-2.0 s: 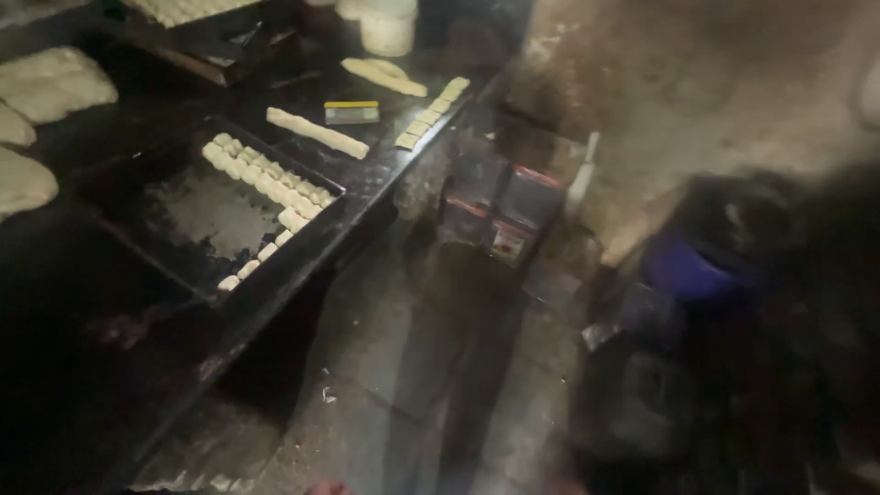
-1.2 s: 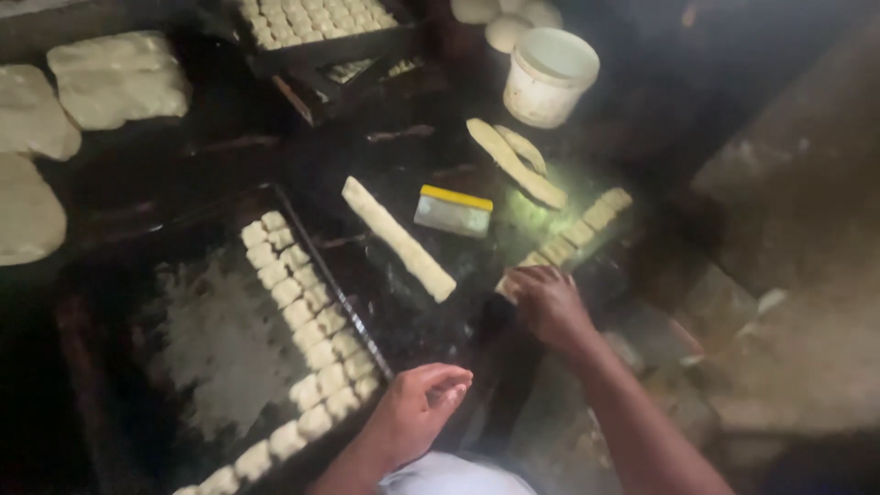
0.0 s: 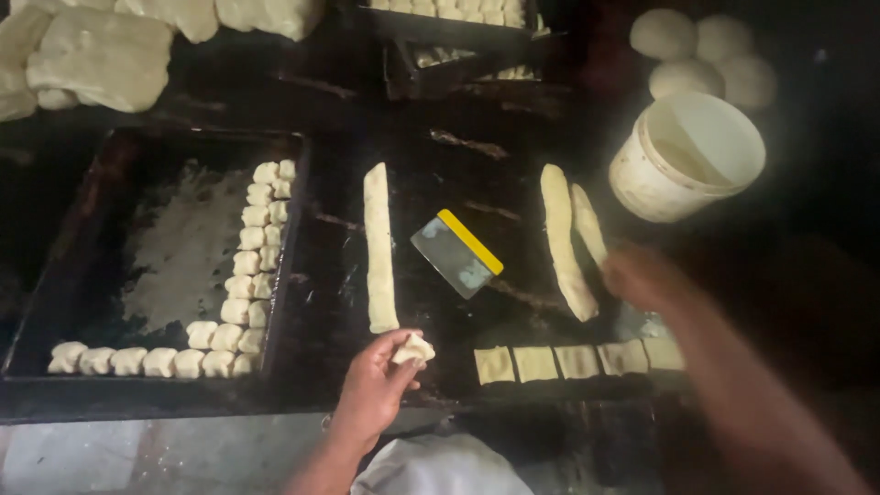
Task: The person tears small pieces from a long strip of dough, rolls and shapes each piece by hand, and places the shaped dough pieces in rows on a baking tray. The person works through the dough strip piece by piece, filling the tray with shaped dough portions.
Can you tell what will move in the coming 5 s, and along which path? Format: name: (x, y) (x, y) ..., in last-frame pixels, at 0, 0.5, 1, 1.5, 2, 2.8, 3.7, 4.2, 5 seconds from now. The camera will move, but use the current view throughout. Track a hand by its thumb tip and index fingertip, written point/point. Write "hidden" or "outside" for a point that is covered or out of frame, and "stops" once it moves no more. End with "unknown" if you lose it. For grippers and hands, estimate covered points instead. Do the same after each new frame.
small dough square: (413, 351) (367, 329) (317, 307) (342, 303) (409, 330) (427, 338) (213, 351) (204, 307) (203, 308)
short tapered dough strip: (588, 227) (676, 252) (325, 288) (315, 297) stops
left hand: (418, 361)/(418, 333) (354, 347)/(361, 334) (294, 322)/(289, 303) (331, 314)/(330, 304) (399, 348)/(402, 348) (413, 361)/(400, 351) (179, 358)/(185, 324) (170, 305)/(180, 290) (219, 301)/(222, 281)
right hand: (616, 278)/(617, 278) (647, 302)/(639, 293) (369, 368)/(369, 359) (392, 357)/(377, 353) (412, 331)/(407, 315) (427, 332)/(425, 325) (207, 339)/(199, 318) (232, 286)/(220, 275) (513, 360)/(513, 340)

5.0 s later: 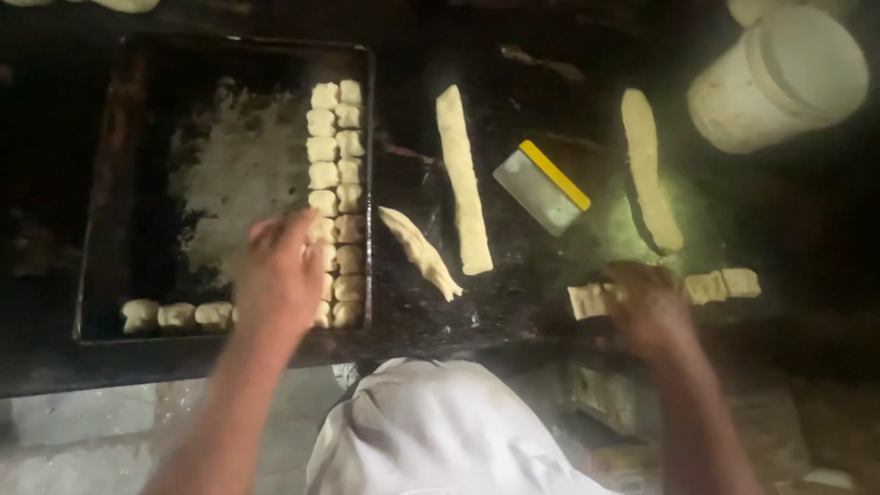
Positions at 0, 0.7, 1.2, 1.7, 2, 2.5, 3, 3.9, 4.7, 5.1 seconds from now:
small dough square: (588, 300) (424, 233) (467, 266) (474, 286) (469, 268) (403, 277) (290, 236) (285, 225) stops
small dough square: (620, 290) (620, 290) (620, 290) (620, 290) (620, 290) (620, 290) (620, 290) (620, 290) (409, 208) (432, 216)
short tapered dough strip: (421, 253) (395, 218) (404, 247) (404, 247) (404, 247) (404, 247) (404, 247) (404, 247) (383, 217) (398, 241)
left hand: (330, 245)/(329, 223) (429, 243)/(415, 231) (472, 286)/(473, 269) (469, 283)/(480, 273) (468, 294)/(463, 290) (399, 293)/(408, 271) (275, 288)/(242, 241) (299, 223)/(294, 196) (412, 229)/(412, 226) (426, 242)/(424, 227)
right hand: (616, 291)/(613, 272) (448, 297)/(441, 282) (484, 273)/(480, 253) (487, 310)/(486, 289) (482, 271)/(473, 257) (425, 314)/(424, 297) (304, 240)/(305, 224) (654, 265)/(646, 243) (433, 289)/(426, 272) (490, 330)/(483, 325)

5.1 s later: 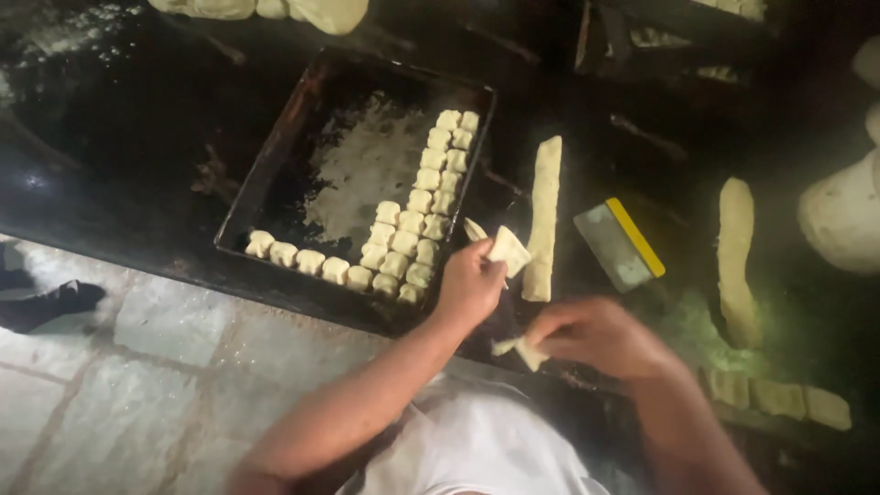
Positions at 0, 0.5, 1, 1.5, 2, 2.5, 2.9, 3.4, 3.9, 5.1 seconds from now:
small dough square: (509, 250) (535, 291) (546, 302) (540, 293) (487, 307) (505, 302) (476, 296) (397, 226) (392, 187) (396, 194)
small dough square: (729, 389) (729, 389) (729, 389) (729, 389) (729, 389) (729, 389) (729, 389) (729, 389) (729, 389) (498, 321)
left hand: (499, 261)/(502, 249) (545, 310)/(542, 309) (535, 291)/(541, 282) (535, 308)/(524, 305) (482, 311)/(465, 317) (500, 313)/(500, 285) (474, 295)/(483, 284) (374, 258)/(368, 218) (377, 196)/(380, 180) (504, 316)/(510, 307)
right hand: (534, 358)/(529, 353) (541, 302)/(544, 286) (548, 309)/(558, 303) (563, 298)/(561, 284) (574, 307)/(585, 287) (509, 307)/(512, 296) (484, 326)/(493, 311) (415, 228)/(415, 216) (452, 187)/(441, 169) (543, 315)/(534, 299)

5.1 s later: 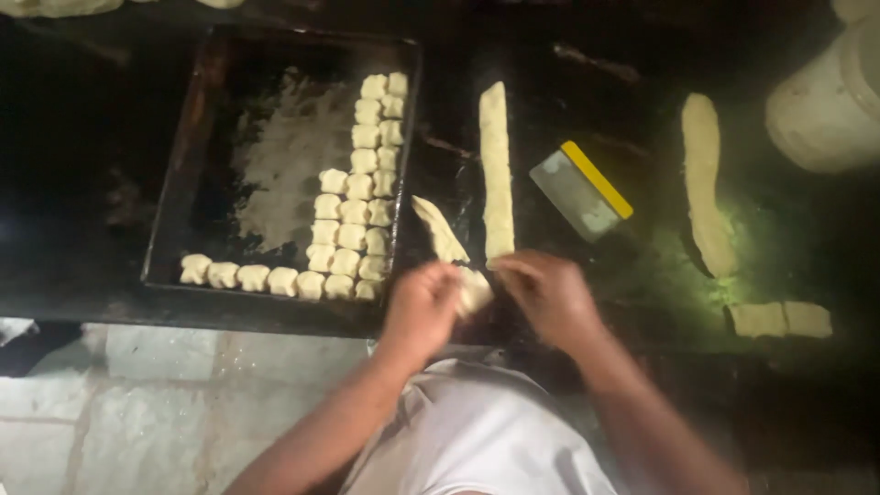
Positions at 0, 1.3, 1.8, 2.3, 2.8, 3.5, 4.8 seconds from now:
small dough square: (472, 292) (501, 249) (541, 264) (466, 253) (335, 182) (348, 155) (336, 156)
small dough square: (756, 319) (756, 319) (756, 319) (756, 319) (756, 319) (756, 319) (537, 290)
left hand: (469, 292)/(475, 281) (504, 261)/(516, 258) (533, 286)/(523, 287) (463, 267)/(473, 249) (314, 230)/(291, 184) (345, 155)/(349, 146) (536, 289)/(552, 285)
right hand: (510, 284)/(498, 268) (513, 277)/(518, 255) (553, 262)/(541, 249) (482, 291)/(486, 269) (345, 185)/(346, 169) (528, 221)/(521, 201) (547, 325)/(557, 296)

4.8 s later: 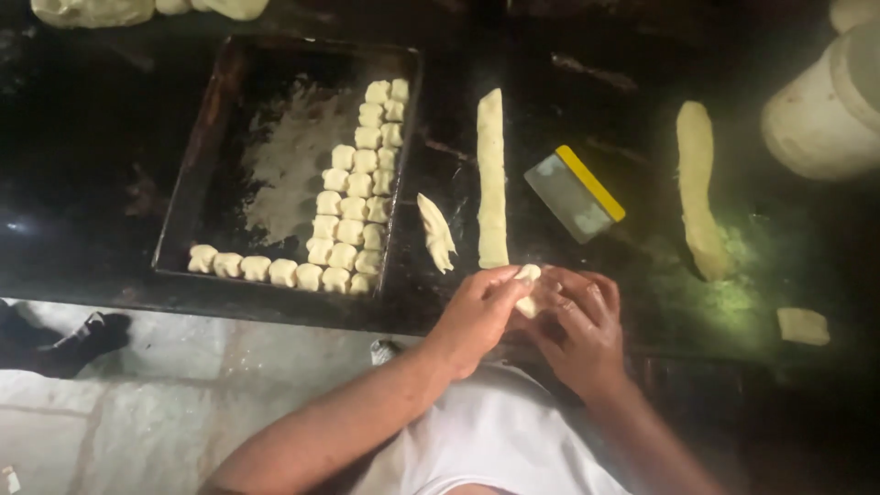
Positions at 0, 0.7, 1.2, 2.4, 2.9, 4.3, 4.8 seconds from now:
small dough square: (527, 287) (536, 283) (440, 254) (338, 128) stops
small dough square: (803, 326) (803, 326) (803, 326) (803, 326) (716, 327) (459, 245) (346, 165)
left hand: (524, 285)/(540, 283) (530, 298)/(543, 280) (428, 263)/(427, 243) (341, 122)/(350, 113) (538, 277)/(546, 248) (459, 254)/(470, 241) (332, 212)/(310, 171)
right hand: (533, 319)/(541, 290) (535, 302)/(549, 275) (451, 254)/(433, 235) (673, 281)/(671, 261) (724, 329)/(734, 324) (484, 280)/(481, 256) (366, 163)/(370, 150)

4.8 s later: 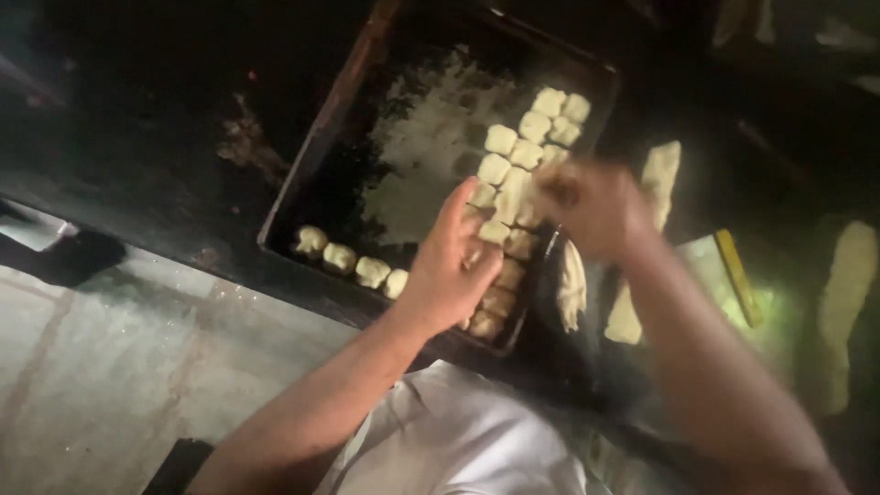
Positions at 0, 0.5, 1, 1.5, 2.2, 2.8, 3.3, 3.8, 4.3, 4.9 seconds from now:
small dough square: (514, 194) (513, 109) (537, 126) (512, 112) stops
long flat dough strip: (649, 220) (649, 220) (633, 249) (728, 426) (814, 427) (812, 436) (793, 434) (780, 428) (763, 429) (717, 410)
metal dough scraper with yellow handle: (719, 279) (719, 279) (719, 279) (719, 279) (719, 279) (719, 279) (719, 279) (719, 279) (719, 279) (705, 261)
left hand: (500, 254)/(480, 192) (495, 128)/(495, 109) (553, 133)/(552, 90) (660, 346)/(698, 322) (774, 445)/(833, 417) (710, 417)/(745, 387) (671, 402)/(686, 383) (617, 385)/(628, 370) (598, 370)/(615, 352) (593, 397)/(599, 355)
right hand: (533, 195)/(536, 178) (604, 106)/(595, 83) (659, 176)/(677, 145) outside/(837, 483) (868, 480)/outside (789, 450)/(813, 428) (702, 430)/(716, 406) (647, 423)/(653, 383) (562, 414)/(581, 368) (665, 289)/(744, 249)

